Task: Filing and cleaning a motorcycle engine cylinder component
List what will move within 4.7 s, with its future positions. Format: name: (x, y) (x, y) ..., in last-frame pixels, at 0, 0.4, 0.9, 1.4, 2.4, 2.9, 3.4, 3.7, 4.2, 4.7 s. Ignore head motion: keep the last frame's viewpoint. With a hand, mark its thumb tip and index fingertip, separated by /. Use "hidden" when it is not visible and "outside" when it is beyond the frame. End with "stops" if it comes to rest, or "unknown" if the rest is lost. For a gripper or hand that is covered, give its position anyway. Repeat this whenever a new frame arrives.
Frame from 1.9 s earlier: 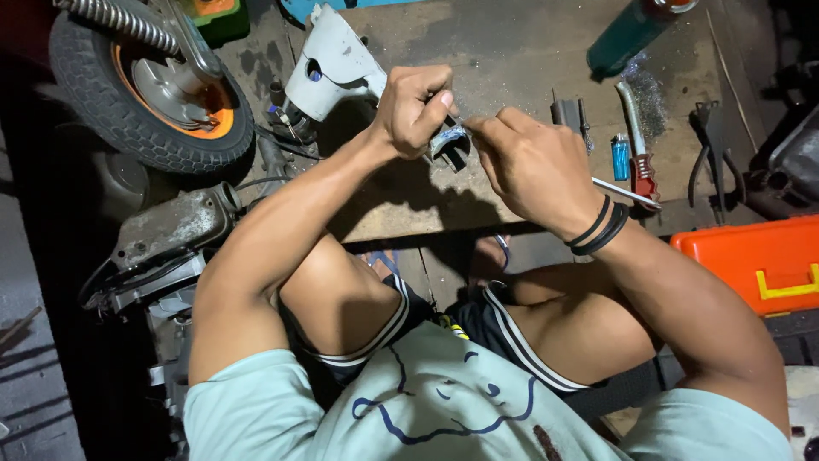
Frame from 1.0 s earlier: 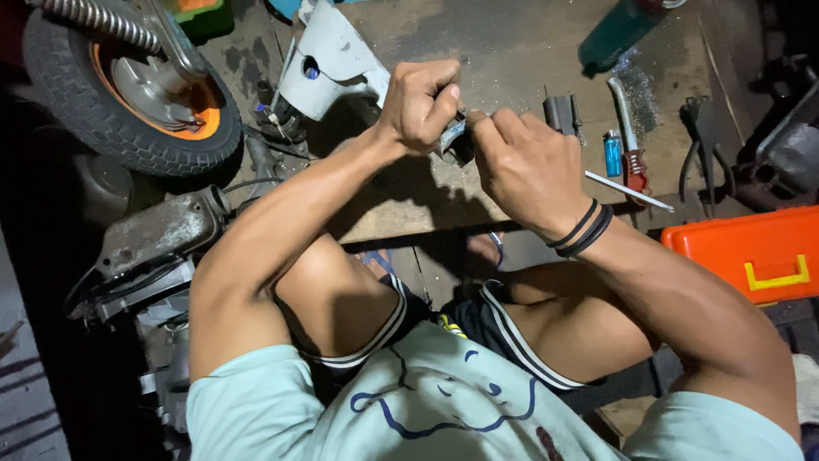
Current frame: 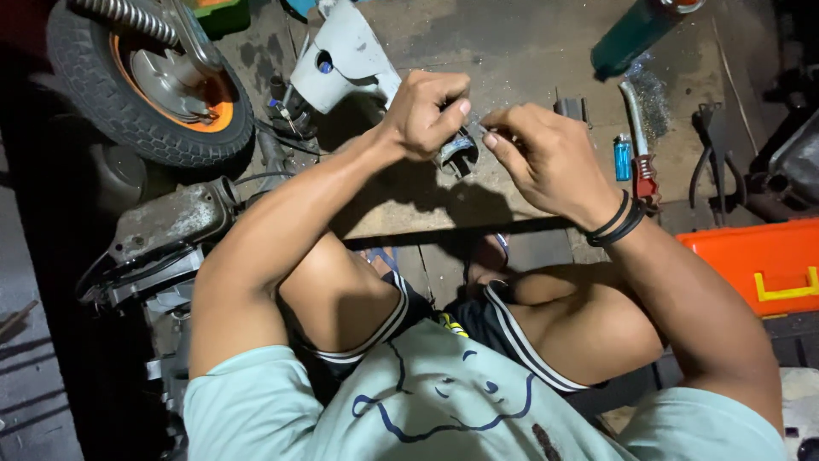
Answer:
pale gray cast metal housing: (367, 79) (373, 80) (365, 78) (368, 71) (379, 66) (372, 62) (340, 86) (331, 95) (335, 98) (306, 101)
long steel screwdriver shaft: (563, 159) (571, 157) (556, 165) (564, 168) (580, 156) (574, 123) (554, 69) outside (554, 7) outside
left hand: (463, 105)/(444, 115) (473, 115)/(447, 119) (464, 107)/(439, 112) (465, 101)/(439, 107) (477, 107)/(449, 114) (476, 98)/(450, 111) (411, 53)/(421, 71) (417, 129)/(415, 43) (459, 126)/(442, 56) (430, 111)/(396, 36)
right hand: (488, 138)/(489, 126) (501, 142)/(505, 143) (483, 151)/(487, 142) (481, 147)/(490, 140) (501, 140)/(497, 136) (530, 108)/(514, 80) (562, 66)/(542, 35) (522, 50)/(533, 20) (493, 47)/(508, 37) (432, 20)/(449, 18)

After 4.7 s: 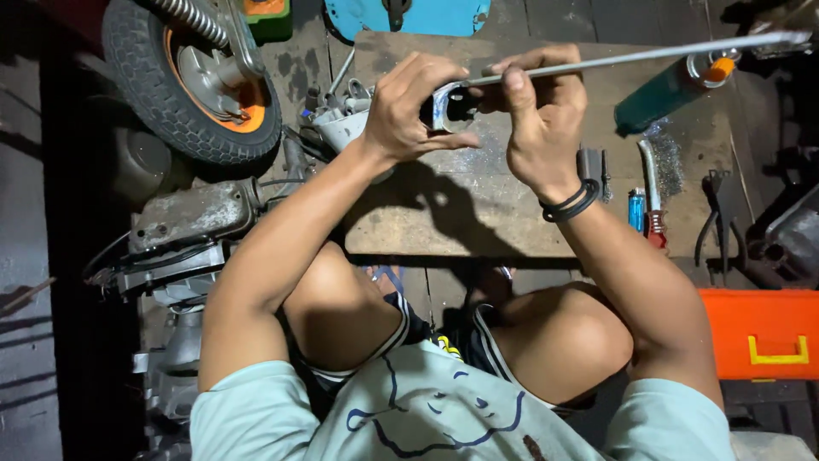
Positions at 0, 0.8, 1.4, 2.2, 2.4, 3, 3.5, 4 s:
long steel screwdriver shaft: (621, 60) (621, 108) (606, 116) (605, 116) (603, 106) (605, 103) (593, 112) (632, 74)
left hand: (483, 146)/(462, 75) (485, 122)/(467, 69) (482, 120)/(467, 69) (481, 121)/(467, 72) (477, 126)/(465, 76) (474, 126)/(460, 77) (474, 127)/(463, 86) (476, 133)/(463, 78)
right hand: (510, 69)/(521, 68) (519, 88)/(530, 84) (508, 88)/(518, 84) (504, 92)/(514, 88) (496, 95)/(504, 88) (498, 91)/(507, 86) (476, 103)/(476, 96) (515, 81)/(519, 73)

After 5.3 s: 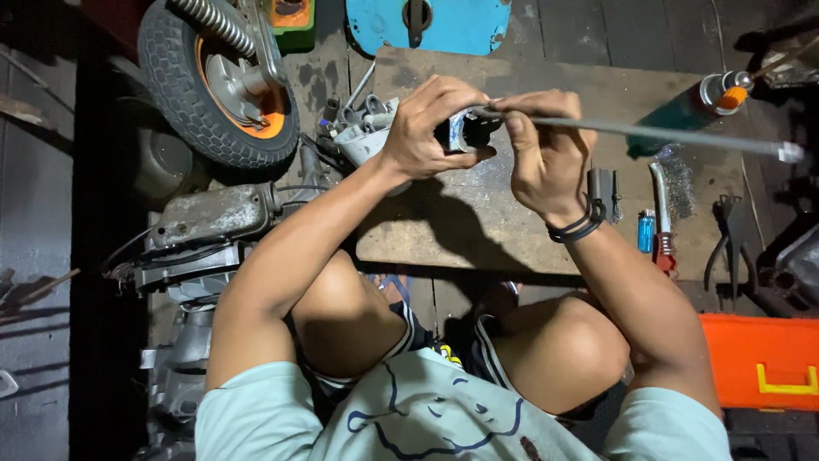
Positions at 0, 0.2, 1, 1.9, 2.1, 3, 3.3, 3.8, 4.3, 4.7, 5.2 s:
long steel screwdriver shaft: (627, 131) (623, 138) (628, 132) (636, 151) (624, 150) (635, 133) (637, 133) (636, 133) (622, 129) stops
right hand: (515, 112)/(513, 108) (509, 115)/(507, 109) (510, 115)/(505, 105) (520, 117)/(521, 112) (519, 118)/(516, 113) (517, 118)/(518, 111) (514, 114)/(512, 112) (514, 112)/(515, 111) (503, 117)/(502, 116) stops

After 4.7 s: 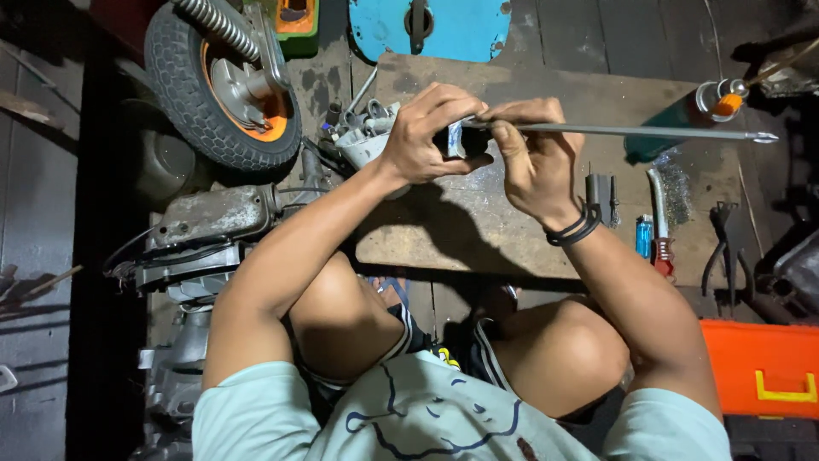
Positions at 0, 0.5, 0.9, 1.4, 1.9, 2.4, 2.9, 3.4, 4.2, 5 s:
pale gray cast metal housing: (386, 137) (387, 138) (396, 140) (418, 143) (416, 117) (421, 118) (417, 114) stops
long steel screwdriver shaft: (618, 131) (620, 133) (605, 159) (646, 109) (575, 178) (564, 186) (557, 184) stops
left hand: (488, 158)/(481, 108) (481, 167)/(481, 108) (481, 179)/(499, 111) (484, 168)/(519, 111) (492, 145)/(499, 80) (486, 152)/(500, 97) (475, 143)/(493, 91) (475, 132)/(481, 80) (468, 137)/(489, 82) (482, 142)/(494, 84)
right hand: (499, 122)/(498, 118) (502, 118)/(504, 113) (553, 103)/(541, 92) (657, 102)/(652, 88) (510, 135)/(498, 104) (509, 173)/(497, 148) (501, 164)/(488, 140) (495, 158)/(484, 136) (496, 158)/(487, 140) (505, 155)/(493, 132)

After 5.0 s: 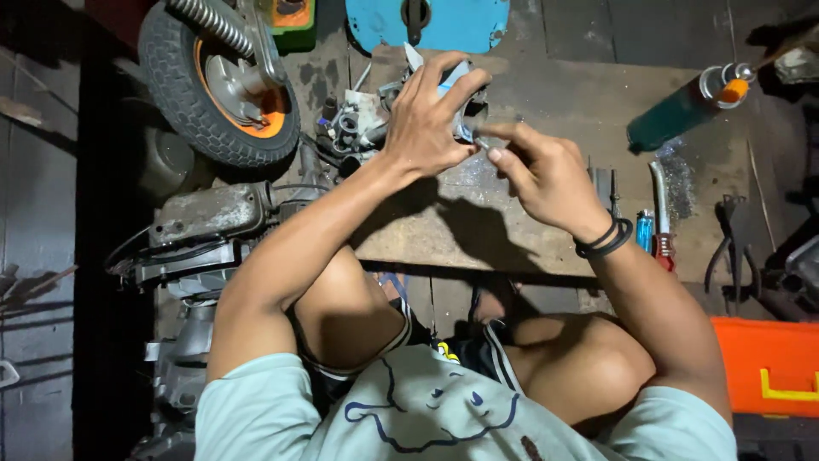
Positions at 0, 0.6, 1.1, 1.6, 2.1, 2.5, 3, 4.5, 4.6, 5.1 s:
long steel screwdriver shaft: (544, 177) (545, 178) (544, 177) (535, 174) (540, 178) (541, 174) (536, 175) (571, 162) (574, 165) (556, 180)
right hand: (490, 153)/(479, 128) (487, 148)/(474, 128) (486, 151)/(477, 132) (477, 146)/(476, 135) (482, 156)/(477, 135) (481, 149)/(477, 138) (473, 147)/(478, 146) (522, 129)/(522, 140) (520, 124)/(534, 149) (513, 145)/(484, 127)

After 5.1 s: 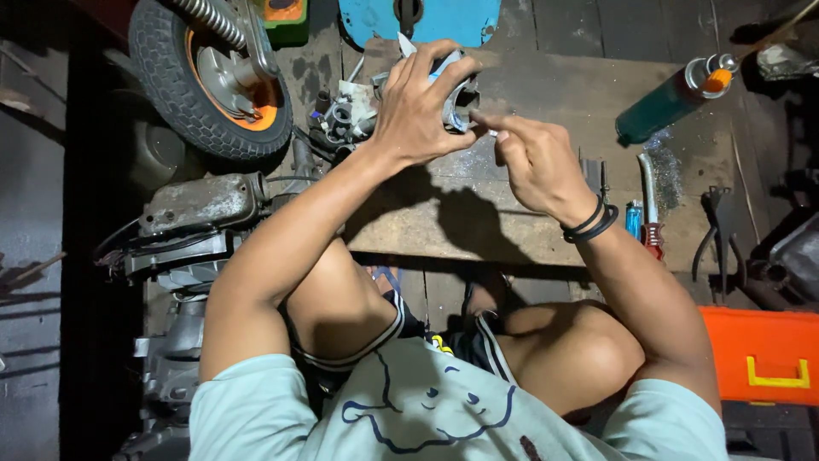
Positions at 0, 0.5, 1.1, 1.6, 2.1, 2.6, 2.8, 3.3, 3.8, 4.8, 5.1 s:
long steel screwdriver shaft: (546, 164) (530, 169) (523, 168) (518, 166) (517, 165) (519, 169) (517, 168) (513, 167) (517, 163) (574, 33) (663, 30)
left hand: (475, 130)/(473, 65) (473, 139)/(474, 72) (474, 137)/(475, 77) (479, 133)/(476, 79) (468, 133)/(474, 82) (469, 137)/(475, 84) (471, 132)/(474, 82) (468, 130)/(474, 80) (468, 130)/(476, 80) (477, 139)/(477, 74) (458, 122)/(482, 68)
right hand: (503, 129)/(475, 113) (475, 143)/(482, 141) (469, 142)/(478, 143) (465, 140)/(476, 147) (464, 144)/(474, 143) (464, 145)/(475, 144) (463, 140)/(475, 142) (458, 139)/(474, 134) (458, 131)/(472, 127) (606, 63)/(580, 49) (661, 46)/(681, 6)

